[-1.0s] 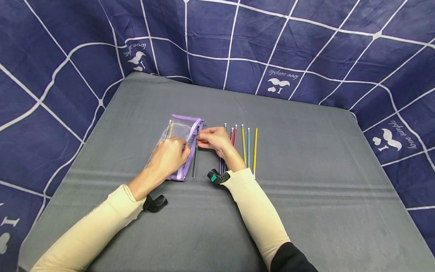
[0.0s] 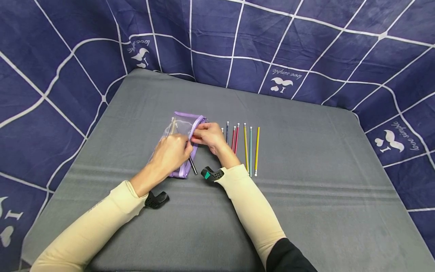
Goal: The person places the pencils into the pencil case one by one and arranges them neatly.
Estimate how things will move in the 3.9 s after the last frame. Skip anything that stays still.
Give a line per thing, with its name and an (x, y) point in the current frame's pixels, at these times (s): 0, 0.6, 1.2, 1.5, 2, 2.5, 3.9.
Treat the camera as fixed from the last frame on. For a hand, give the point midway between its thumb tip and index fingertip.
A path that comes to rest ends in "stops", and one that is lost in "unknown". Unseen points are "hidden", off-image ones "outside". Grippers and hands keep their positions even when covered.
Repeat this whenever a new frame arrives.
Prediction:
right hand: (188, 131) (189, 137) (194, 144) (191, 157) (185, 162) (182, 156) (211, 143)

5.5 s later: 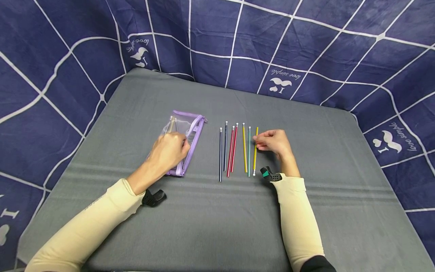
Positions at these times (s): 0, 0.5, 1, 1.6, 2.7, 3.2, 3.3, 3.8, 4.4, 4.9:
yellow pencil: (256, 151) (256, 151) (256, 151) (257, 149) (245, 147) (235, 148) (233, 148) (222, 149) (210, 149) (202, 148)
right hand: (254, 138) (255, 143) (254, 147) (256, 145) (244, 142) (233, 144) (232, 144) (220, 144) (206, 143) (199, 143)

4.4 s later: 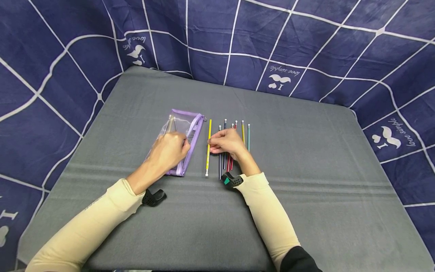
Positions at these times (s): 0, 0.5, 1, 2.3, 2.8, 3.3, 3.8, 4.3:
yellow pencil: (209, 147) (201, 147) (192, 148) hidden hidden hidden hidden hidden
right hand: (205, 142) (198, 142) (190, 140) (185, 136) (192, 135) (201, 134) (213, 133) (226, 133)

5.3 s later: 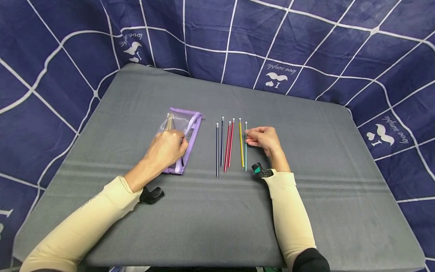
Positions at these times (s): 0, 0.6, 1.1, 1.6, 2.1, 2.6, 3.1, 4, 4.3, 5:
teal pencil: (246, 147) (246, 147) (246, 147) (246, 147) (246, 146) (247, 145) (241, 144) (228, 142) (221, 140) (204, 142)
right hand: (245, 133) (244, 139) (244, 142) (244, 142) (244, 143) (246, 141) (239, 139) (227, 136) (220, 135) (202, 137)

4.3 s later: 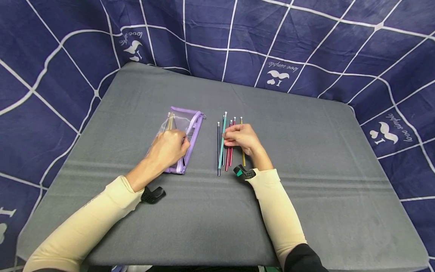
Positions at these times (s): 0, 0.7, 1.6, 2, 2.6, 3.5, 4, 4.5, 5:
teal pencil: (222, 140) (205, 141) (196, 143) (192, 141) (185, 140) (174, 139) stops
right hand: (221, 135) (203, 136) (193, 137) (191, 135) (186, 134) (191, 132) (197, 133) (205, 133) (214, 133)

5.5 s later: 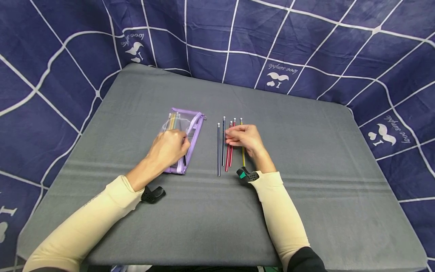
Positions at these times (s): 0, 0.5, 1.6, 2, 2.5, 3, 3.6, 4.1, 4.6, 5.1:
yellow pencil: (243, 143) (243, 143) (243, 143) (243, 143) (243, 143) (244, 142) (243, 142) (240, 141) (233, 142) (227, 142)
right hand: (224, 132) (235, 130) (242, 135) (240, 137) (240, 139) (242, 138) (242, 137) (238, 136) (232, 137) (225, 138)

